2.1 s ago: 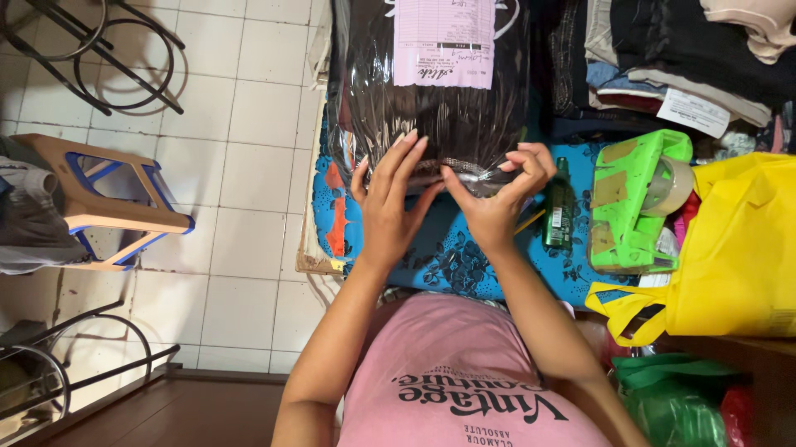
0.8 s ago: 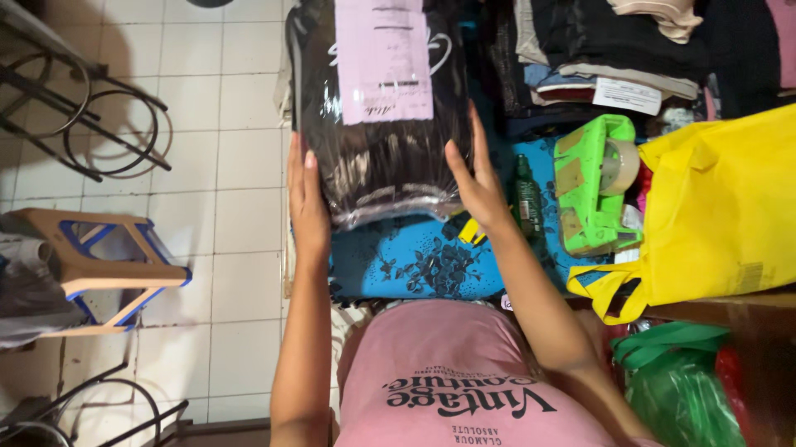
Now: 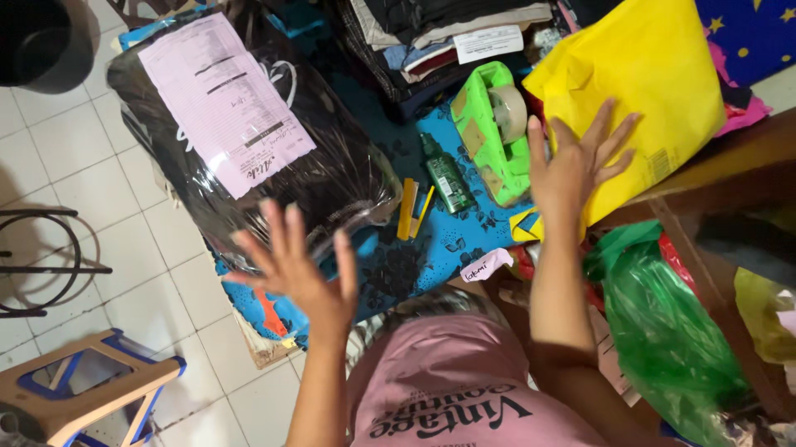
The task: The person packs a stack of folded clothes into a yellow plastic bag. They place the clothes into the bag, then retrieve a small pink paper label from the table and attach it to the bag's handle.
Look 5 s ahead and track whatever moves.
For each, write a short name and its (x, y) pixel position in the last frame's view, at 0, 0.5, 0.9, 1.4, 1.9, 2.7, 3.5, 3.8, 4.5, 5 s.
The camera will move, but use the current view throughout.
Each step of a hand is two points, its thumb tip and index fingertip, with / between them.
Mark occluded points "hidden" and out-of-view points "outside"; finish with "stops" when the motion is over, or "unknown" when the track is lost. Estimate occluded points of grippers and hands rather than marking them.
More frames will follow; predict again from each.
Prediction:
plastic-wrapped stack of clothes with pink receipt: (249, 134) (249, 134) (249, 134) (249, 134) (249, 134) (249, 134) (249, 134) (249, 134) (279, 162) (281, 132)
yellow tote bag: (628, 99) (611, 120) (417, 342) outside (277, 406) outside outside outside (163, 441) (163, 441)
left hand: (337, 229)/(288, 207) (378, 249)/(345, 212) (320, 338)/(319, 326) (169, 445)/(175, 429) (174, 439)/(208, 383) outside outside outside (143, 264)/(121, 250) (178, 220)/(185, 209)
right hand: (535, 128)/(549, 125) (534, 205)/(574, 176) (333, 410)/(327, 395) (374, 353)/(357, 340) (352, 305)/(344, 307) (316, 307)/(308, 301) (361, 410)/(309, 397) (300, 313)/(295, 269) (351, 232)/(308, 228) (379, 191)/(398, 151)

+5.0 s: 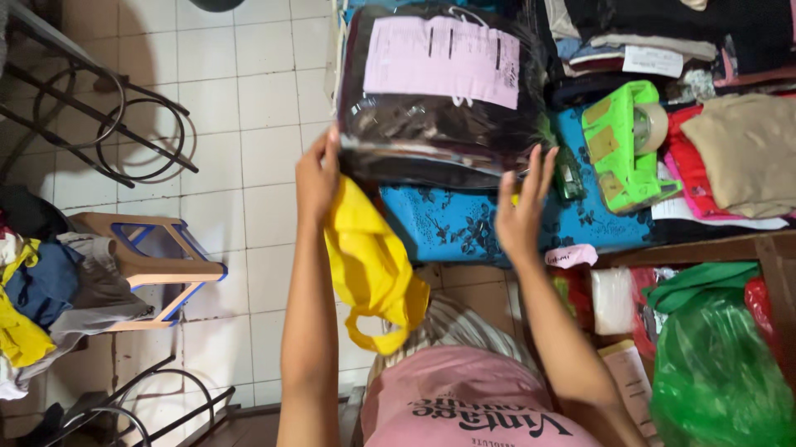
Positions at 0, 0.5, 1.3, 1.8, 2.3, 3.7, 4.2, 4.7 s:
plastic-wrapped stack of clothes with pink receipt: (442, 93) (454, 109) (461, 118) (460, 146) stops
small pink handwritten label: (571, 256) (571, 256) (559, 259) (552, 260) (549, 254) (458, 221) (464, 259) (455, 267)
left hand: (334, 132)/(334, 127) (334, 185)/(322, 158) (390, 225)/(385, 191) (454, 272)/(453, 268) (468, 293)/(466, 289) (436, 227)/(435, 221) (458, 257)/(460, 255) (453, 279)/(453, 270)
right hand: (506, 175)/(538, 146) (475, 199)/(533, 165) (506, 219)/(547, 166) (576, 266)/(590, 267) (565, 255)/(564, 256) (471, 219)/(474, 216) (469, 250)/(469, 231) (473, 252)/(471, 248)

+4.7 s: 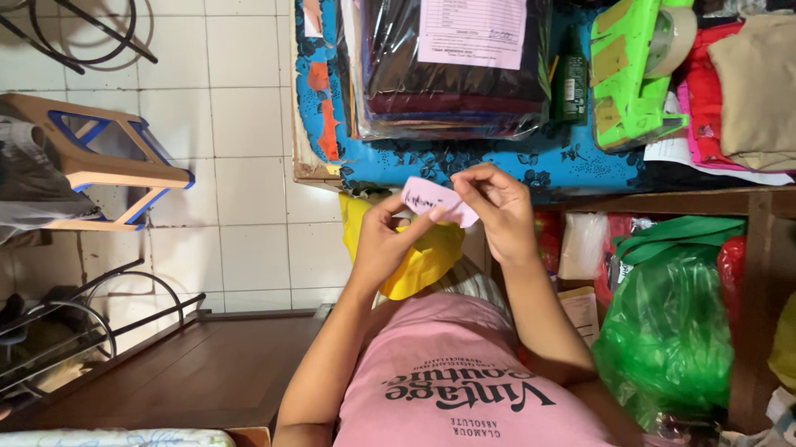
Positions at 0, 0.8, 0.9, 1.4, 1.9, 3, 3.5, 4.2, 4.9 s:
small pink handwritten label: (439, 202) (446, 204) (444, 205) (444, 217) (445, 224) (441, 215) (431, 217) (441, 223) (441, 228)
left hand: (435, 216)/(437, 206) (456, 220)/(461, 215) (455, 220)/(459, 215) (455, 239)/(456, 230) (457, 243)/(457, 234) (453, 241)/(447, 220) (437, 218)/(436, 211) (440, 219)/(442, 206) (444, 223)/(439, 218)
right hand: (460, 187)/(459, 182) (507, 199)/(499, 176) (501, 203)/(499, 175) (481, 222)/(472, 215) (478, 228)/(473, 218) (466, 220)/(464, 192) (454, 212)/(451, 203) (474, 213)/(475, 202) (472, 220)/(471, 211)

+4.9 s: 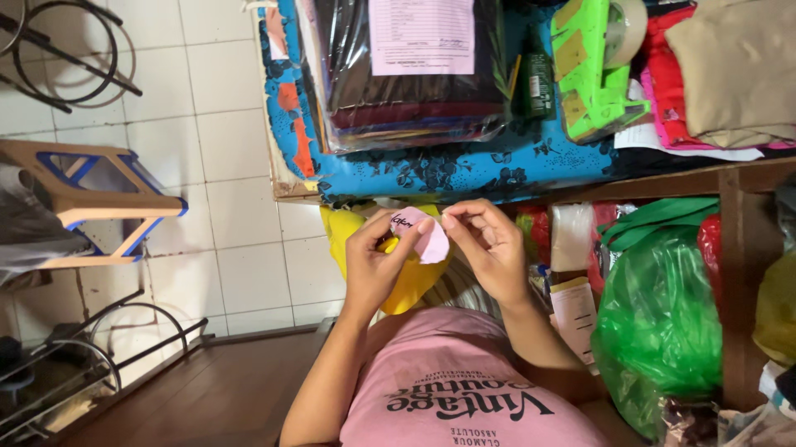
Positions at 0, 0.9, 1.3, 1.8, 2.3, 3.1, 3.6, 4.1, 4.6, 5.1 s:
small pink handwritten label: (420, 233) (441, 228) (450, 225) (508, 197) (543, 168) (546, 151) (546, 150) (541, 147) (545, 146) (548, 147)
green tape dispenser: (598, 65) (598, 65) (598, 65) (574, 49) (548, 46) stops
left hand: (423, 228)/(418, 223) (441, 225)/(438, 214) (438, 219)/(442, 207) (510, 189)/(512, 181) (545, 160)/(542, 165) (547, 150)/(549, 153) (548, 150)/(552, 149) (545, 148)/(548, 145) (545, 143)/(550, 138) (547, 142)/(554, 139)
right hand: (451, 222)/(450, 214) (456, 221)/(457, 211) (460, 213)/(462, 192) (550, 120)/(583, 108) (581, 151)/(591, 124) (567, 127)/(561, 112) (569, 125)/(562, 115) (563, 124)/(562, 110) stops

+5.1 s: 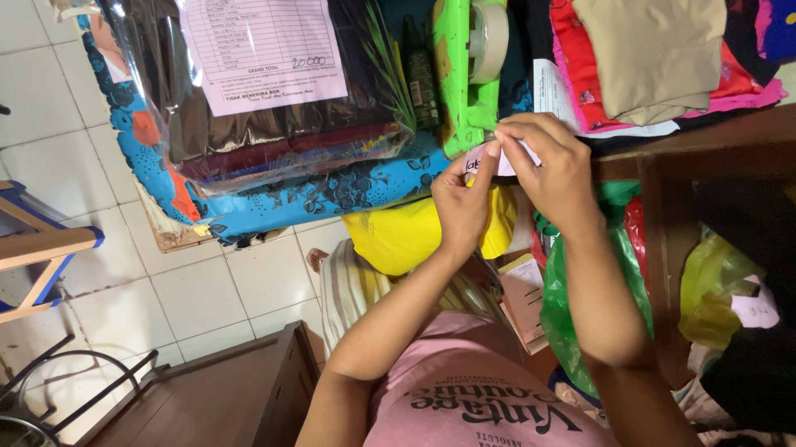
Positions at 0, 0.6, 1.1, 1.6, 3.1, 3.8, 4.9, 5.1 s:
small pink handwritten label: (495, 158) (501, 159) (467, 201) (404, 232) (360, 240) (365, 238) (428, 240) (415, 240)
left hand: (494, 151)/(499, 145) (502, 157)/(502, 146) (475, 215)/(472, 196) (413, 230)/(418, 216) (366, 234)/(360, 225) (376, 228)/(387, 233) (384, 245)/(402, 244) (396, 247)/(399, 236)
right hand: (504, 134)/(506, 123) (521, 135)/(514, 122) (491, 188)/(485, 171) (433, 207)/(424, 199) (484, 213)/(491, 185) (491, 224)/(499, 193) (448, 223)/(441, 223) (433, 226)/(431, 214)

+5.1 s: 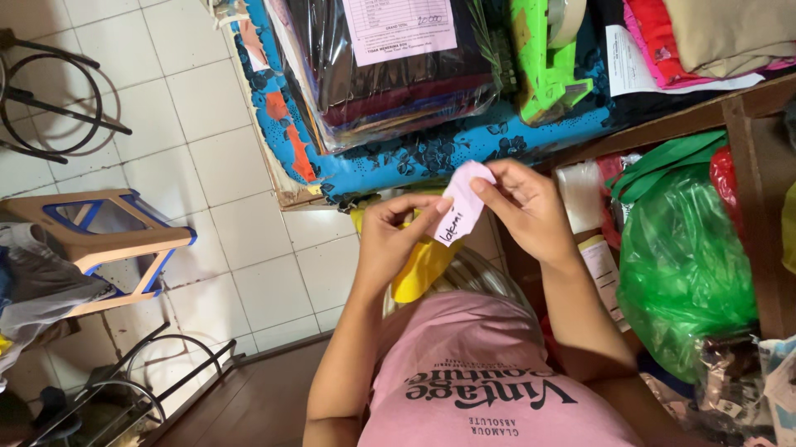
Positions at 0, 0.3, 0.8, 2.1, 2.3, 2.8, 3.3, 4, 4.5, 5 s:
yellow tote bag: (420, 258) (420, 258) (420, 258) (414, 245) (403, 183) (530, 106) stops
small pink handwritten label: (460, 204) (455, 196) (452, 197) (426, 191) (329, 168) (366, 191) (393, 183) (407, 209) (404, 230) (401, 232)
left hand: (442, 209)/(444, 200) (437, 202)/(437, 190) (440, 210)/(423, 178) (399, 178)/(400, 171) (300, 177)/(301, 170) (344, 177)/(343, 168) (386, 195)/(353, 165) (395, 227)/(384, 200) (403, 226)/(398, 215) (398, 221)/(396, 219)
right hand: (478, 189)/(476, 178) (471, 201)/(476, 180) (465, 202)/(463, 181) (432, 241)/(418, 207) (455, 174)/(453, 117) outside (406, 184)/(406, 178) (425, 196)/(416, 180) (419, 211)/(401, 198) (413, 215)/(407, 202)

